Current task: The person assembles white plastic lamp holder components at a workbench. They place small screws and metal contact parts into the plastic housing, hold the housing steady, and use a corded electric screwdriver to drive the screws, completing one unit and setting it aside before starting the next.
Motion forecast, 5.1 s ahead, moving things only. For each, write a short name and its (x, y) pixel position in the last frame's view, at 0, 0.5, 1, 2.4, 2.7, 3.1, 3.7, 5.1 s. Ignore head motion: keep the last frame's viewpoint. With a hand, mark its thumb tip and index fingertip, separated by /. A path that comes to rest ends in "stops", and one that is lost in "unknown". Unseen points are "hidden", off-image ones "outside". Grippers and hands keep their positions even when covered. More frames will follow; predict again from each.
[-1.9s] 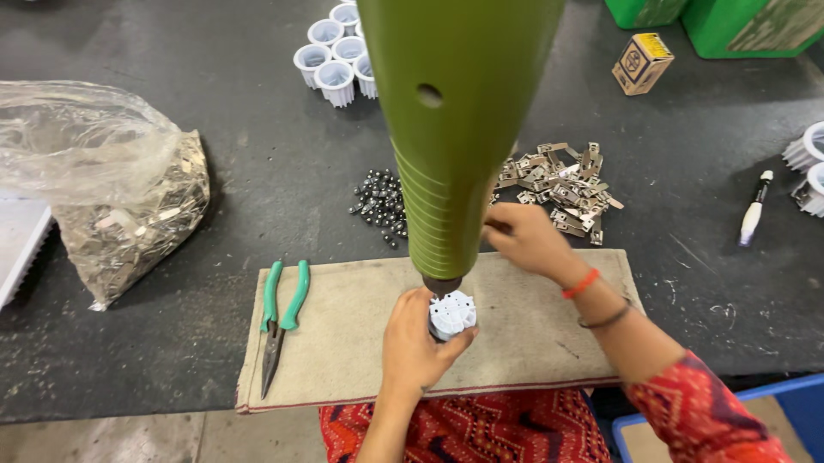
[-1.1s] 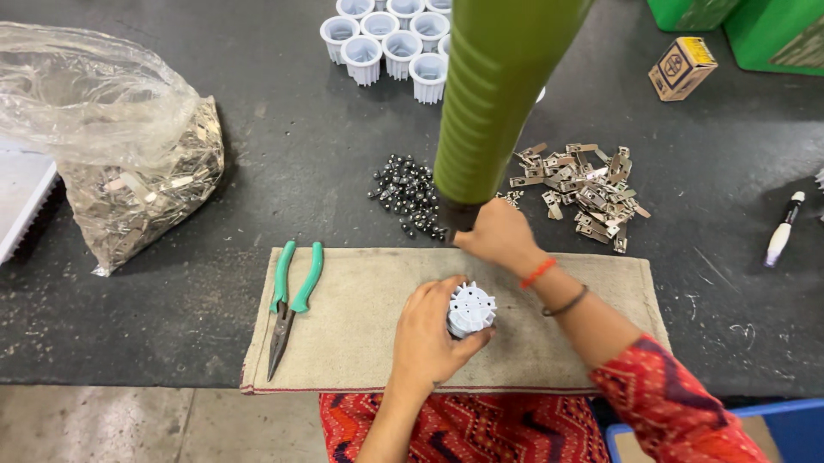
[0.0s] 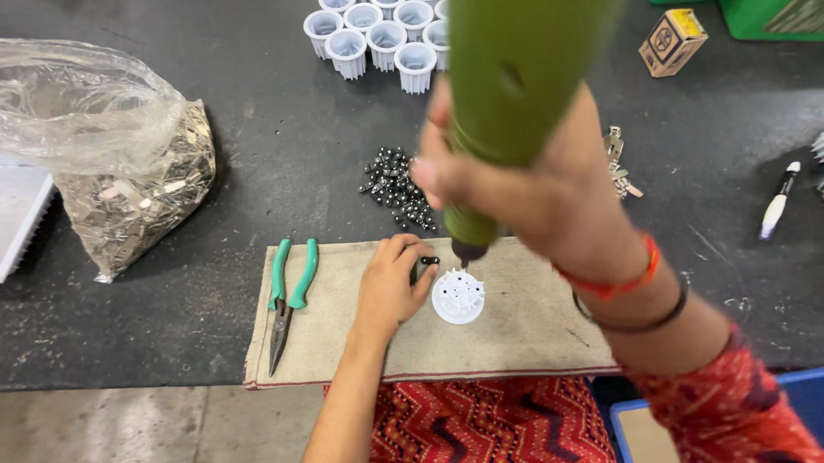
green electric screwdriver: (515, 84) (622, 156) (609, 161) (552, 158) (529, 145) (603, 142) (611, 153) (588, 161)
small black contact piece: (429, 260) (425, 259) (422, 256) (418, 254) (414, 252) (459, 286) (458, 292) (463, 291)
left hand: (438, 268)/(431, 250) (427, 268)/(423, 257) (423, 264)/(423, 250) (419, 262)/(419, 248) (416, 259)/(416, 244) (456, 297)/(458, 284) (457, 299)/(451, 292) (453, 300)/(455, 291)
right hand: (421, 166)/(442, 127) (489, 241)/(509, 207) (482, 246)/(502, 212) (448, 242)/(460, 220) (443, 237)/(459, 221) (486, 231)/(505, 201) (491, 236)/(509, 211) (468, 240)/(484, 220)

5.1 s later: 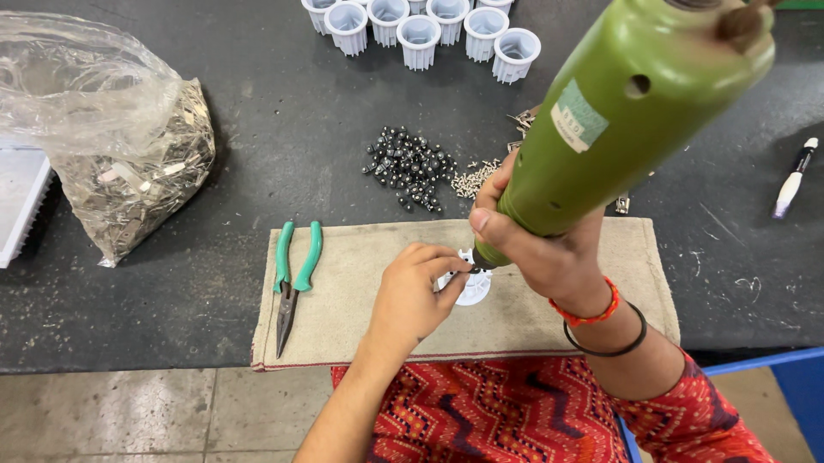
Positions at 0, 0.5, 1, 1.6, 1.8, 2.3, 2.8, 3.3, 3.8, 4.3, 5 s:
green electric screwdriver: (605, 129) (581, 141) (613, 103) (617, 133) (622, 136) (625, 145) (611, 151) (595, 158) (573, 139) (612, 103) (582, 73)
left hand: (463, 278)/(465, 269) (467, 278)/(468, 265) (475, 305)/(461, 250) (493, 293)/(460, 255) (492, 293)/(466, 265) (479, 277)/(471, 260) (499, 293)/(470, 260) (502, 295)/(459, 251) (502, 294)/(460, 254) (503, 292)/(463, 247) (501, 294)/(465, 247)
right hand: (481, 214)/(497, 193) (472, 220)/(490, 203) (494, 205)/(515, 170) (511, 210)/(535, 176) (515, 211)/(536, 177) (525, 212)/(548, 179) (513, 217)/(539, 181) (500, 220)/(528, 192) (498, 213)/(523, 175) (502, 246)/(505, 213) (492, 279)/(480, 260)

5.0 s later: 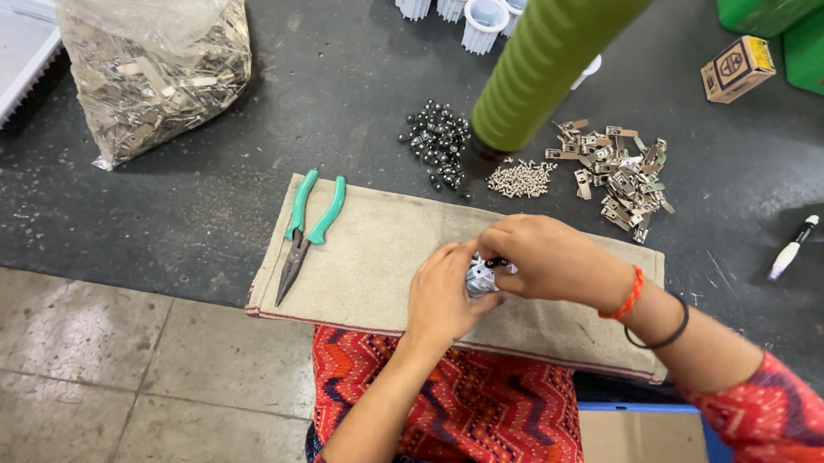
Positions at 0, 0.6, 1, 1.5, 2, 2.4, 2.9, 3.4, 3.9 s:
green electric screwdriver: (566, 32) (566, 32) (566, 32) (566, 32) (566, 32) (566, 32) (566, 32) outside outside
white plastic lamp holder housing: (483, 275) (487, 276) (487, 274) (490, 270) (505, 322) (515, 355) (482, 277) (472, 263) (475, 263)
small black contact piece: (496, 262) (481, 257) (497, 262) (513, 259) (530, 304) (543, 341) (500, 264) (477, 255) (480, 255)
left hand: (504, 295)/(481, 241) (507, 295)/(482, 241) (502, 296)/(483, 255) (505, 291)/(486, 236) (515, 352)/(497, 271) (524, 379)/(518, 302) (502, 301)/(478, 244) (495, 283)/(466, 237) (498, 281)/(469, 235)
right hand: (500, 278)/(494, 257) (512, 288)/(491, 263) (507, 276)/(489, 258) (519, 271)/(511, 253) (541, 316)/(530, 290) (553, 349)/(550, 328) (608, 252)/(625, 233) outside (757, 50)/outside

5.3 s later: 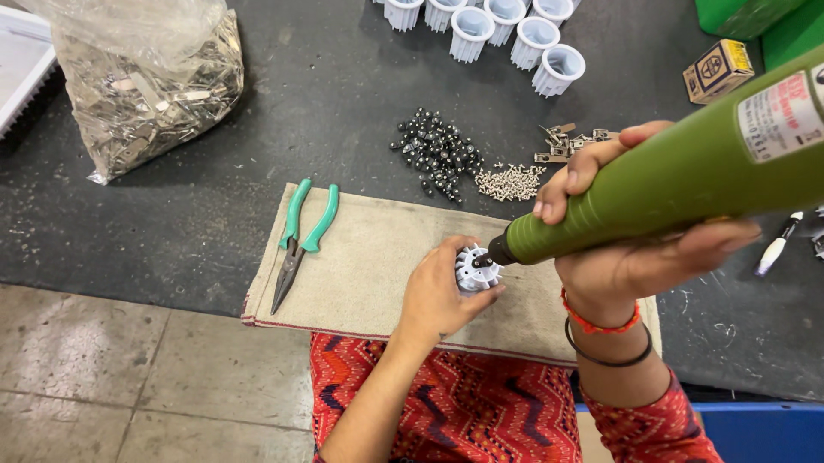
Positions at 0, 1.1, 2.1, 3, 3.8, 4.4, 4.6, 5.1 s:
green electric screwdriver: (689, 174) (666, 163) (671, 159) (717, 111) outside (808, 42) (747, 124) (707, 189)
right hand: (752, 247)/(618, 166) (751, 230)/(602, 167) (699, 224)/(585, 161) (555, 216)/(575, 172) outside (769, 111)/(800, 2) (592, 167)/(644, 115) (570, 213)/(605, 181)

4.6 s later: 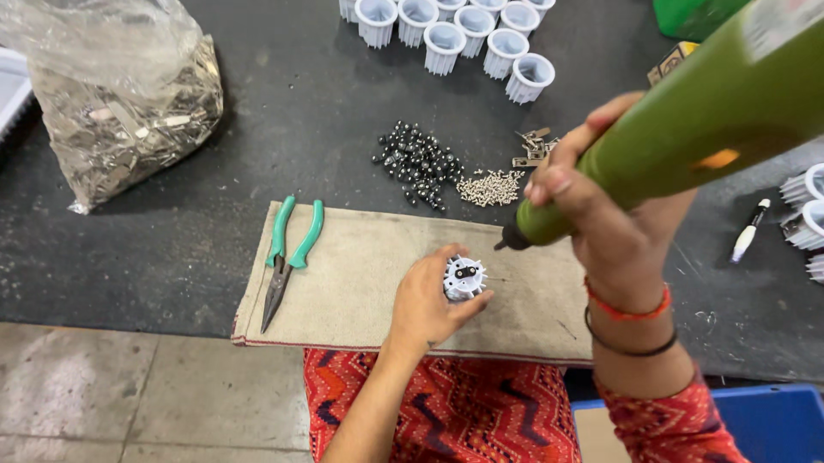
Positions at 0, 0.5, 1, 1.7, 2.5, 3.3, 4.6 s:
green electric screwdriver: (695, 122) (671, 184) (669, 189) (664, 191) (652, 168) (701, 58) outside
small black contact piece: (466, 271) (467, 274) (467, 274) (468, 276) (468, 274) (455, 265) (492, 297)
left hand: (486, 294)/(461, 250) (488, 296)/(463, 251) (490, 295)/(464, 251) (491, 298)/(465, 252) (491, 298)/(463, 250) (460, 271)/(455, 256) (487, 307)/(489, 270)
right hand: (560, 169)/(604, 118) (545, 214)/(576, 182) (545, 216)/(578, 185) (541, 219)/(575, 189) (528, 212)/(563, 173) (545, 262)/(543, 233) (496, 311)/(500, 285)

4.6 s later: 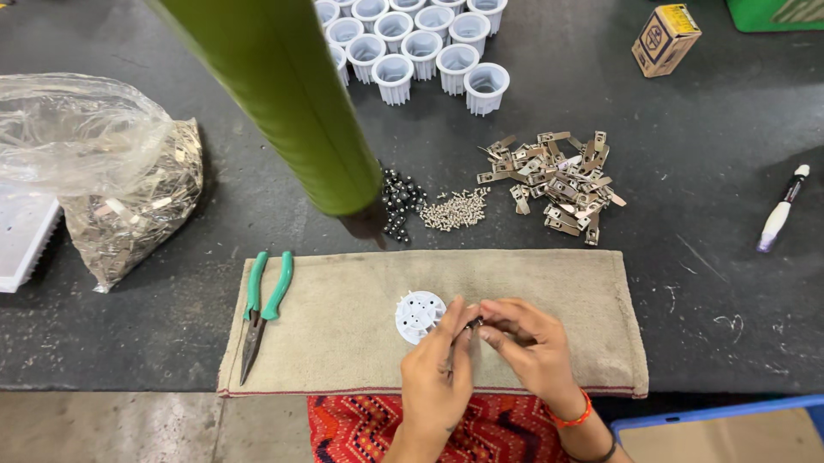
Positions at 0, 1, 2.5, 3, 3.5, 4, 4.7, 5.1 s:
green electric screwdriver: (264, 64) (264, 64) (568, 82) (607, 143) (598, 140) (607, 144) (608, 161) (589, 163)
small black contact piece: (474, 323) (409, 307) (402, 263) (431, 305) (437, 307) (437, 300) (433, 306) (432, 308)
left hand: (465, 336)/(459, 297) (416, 314)/(404, 299) (401, 271)/(403, 254) (426, 313)/(425, 297) (435, 316)/(429, 304) (439, 306)/(434, 294) (433, 316)/(424, 308) (423, 329)/(428, 311)
right hand: (487, 335)/(487, 308) (497, 325)/(488, 313) (518, 148)/(517, 40) (592, 212)/(533, 144) (546, 205)/(522, 136) (464, 213)/(490, 162) (464, 234)/(493, 184) (453, 246)/(474, 200)

